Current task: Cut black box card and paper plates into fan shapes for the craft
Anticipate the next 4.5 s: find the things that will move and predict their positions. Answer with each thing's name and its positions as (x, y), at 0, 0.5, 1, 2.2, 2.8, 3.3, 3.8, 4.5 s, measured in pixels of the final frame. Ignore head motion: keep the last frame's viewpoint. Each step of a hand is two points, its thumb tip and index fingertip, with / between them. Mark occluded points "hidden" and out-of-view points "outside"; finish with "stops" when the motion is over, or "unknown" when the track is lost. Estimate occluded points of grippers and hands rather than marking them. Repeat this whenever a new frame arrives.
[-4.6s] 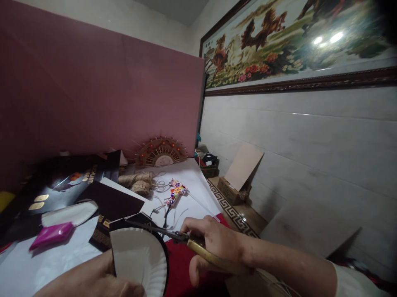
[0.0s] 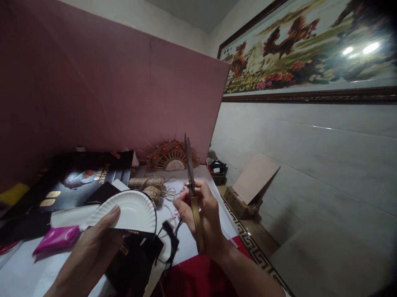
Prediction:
gold-handled scissors: (193, 196) (170, 209) (172, 216) (172, 219) (170, 218) (176, 221) (176, 230) (177, 243)
fan-shaped white paper plate piece: (127, 213) (127, 215) (127, 219) (125, 220) (127, 219) (129, 231) (131, 246) (133, 247)
fan-shaped black card with gold print: (135, 234) (134, 194) (129, 196) (136, 197) (141, 200) (143, 207) (146, 215) (148, 215)
left hand: (125, 208)/(130, 202) (127, 209)/(127, 208) (128, 213)/(124, 210) (132, 213)/(129, 211) (136, 212)/(133, 216) unknown
right hand: (173, 202)/(183, 190) (149, 229)/(160, 204) (155, 228)/(163, 214) (153, 232)/(161, 215) (148, 233)/(162, 214) (163, 247)/(168, 224) unknown

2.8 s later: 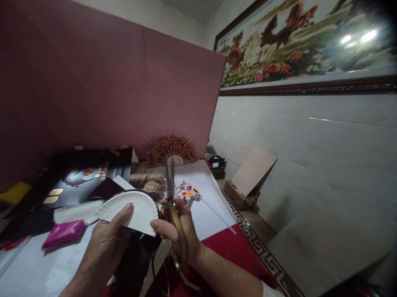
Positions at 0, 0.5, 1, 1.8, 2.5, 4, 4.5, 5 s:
gold-handled scissors: (172, 209) (178, 211) (178, 219) (179, 231) (181, 235) (183, 243) (182, 246) (182, 247)
fan-shaped white paper plate piece: (131, 211) (134, 222) (137, 235) (138, 236) (143, 242) (140, 257) (141, 264) (146, 272)
fan-shaped black card with gold print: (143, 193) (145, 199) (148, 206) (150, 207) (152, 212) (153, 228) (156, 238) (163, 257)
right hand: (152, 223)/(164, 206) (166, 234)/(170, 215) unknown

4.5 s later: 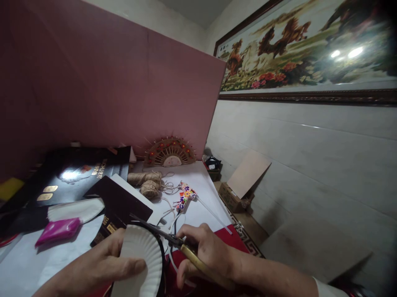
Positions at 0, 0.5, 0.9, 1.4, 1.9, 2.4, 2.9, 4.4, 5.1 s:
gold-handled scissors: (180, 244) (180, 245) (179, 246) (174, 246) (177, 208) (170, 204) (172, 204) (175, 228) (167, 208)
fan-shaped white paper plate piece: (140, 260) (145, 268) (144, 271) (144, 272) (138, 246) (139, 218) (142, 245) (144, 259) (145, 225)
fan-shaped black card with gold print: (155, 235) (162, 254) (161, 259) (161, 262) (154, 218) (149, 197) (154, 214) (161, 238) (133, 247)
left hand: (145, 264)/(159, 259) (148, 277)/(152, 277) (146, 283)/(147, 286) (146, 286)/(149, 294) (147, 236)/(149, 240) (146, 210)/(145, 219) (147, 229)/(148, 230) (150, 256)/(156, 254) (149, 214)/(148, 218)
right hand: (172, 274)/(178, 253) (179, 282)/(183, 250) (181, 269)/(182, 253) (172, 287)/(175, 249) (162, 227)/(173, 212) (150, 224)/(162, 201) (162, 233)/(166, 207) (173, 256)/(178, 231) (156, 230)/(161, 210)

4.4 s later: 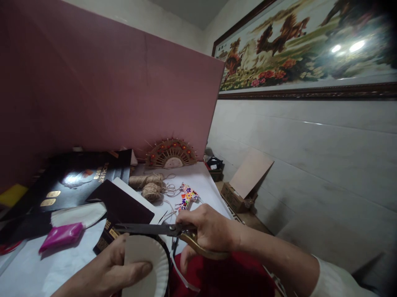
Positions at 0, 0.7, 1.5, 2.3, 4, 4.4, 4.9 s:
gold-handled scissors: (177, 231) (169, 211) (181, 198) (186, 191) (179, 205) (194, 191) (197, 191)
fan-shaped white paper plate piece: (146, 264) (147, 230) (160, 207) (170, 197) hidden (171, 215) (168, 211)
fan-shaped black card with gold print: (163, 243) (135, 252) (139, 221) (125, 209) (136, 211) (161, 186) (165, 184)
left hand: (152, 261)/(158, 259) (150, 218)/(150, 222) (152, 213)/(152, 221) (128, 210)/(128, 205) (146, 215)/(142, 207) (119, 201)/(118, 223) (110, 225)/(95, 219)
right hand: (176, 260)/(180, 235) (158, 234)/(163, 213) (170, 211)/(174, 197) (180, 201)/(180, 190) (165, 217)/(172, 202) (181, 200)/(185, 188) (184, 196)/(189, 187)

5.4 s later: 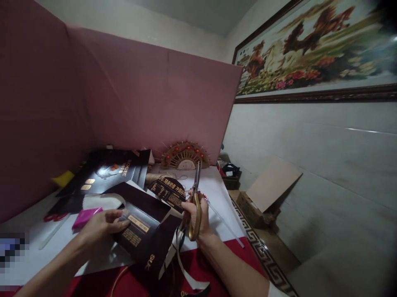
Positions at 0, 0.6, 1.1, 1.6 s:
gold-handled scissors: (195, 196) (201, 197) (200, 193) (177, 201)
fan-shaped black card with gold print: (169, 191) (178, 187) (172, 188) (143, 229)
cut-open black cardboard box: (143, 229) (106, 148) (114, 166) (112, 171)
left hand: (134, 221)/(127, 216) (105, 154)/(90, 153) (112, 163)/(109, 160) (141, 183)/(141, 177)
right hand: (184, 203)/(190, 193) (191, 198)/(195, 194) (188, 197)/(193, 190) (165, 214)/(174, 202)

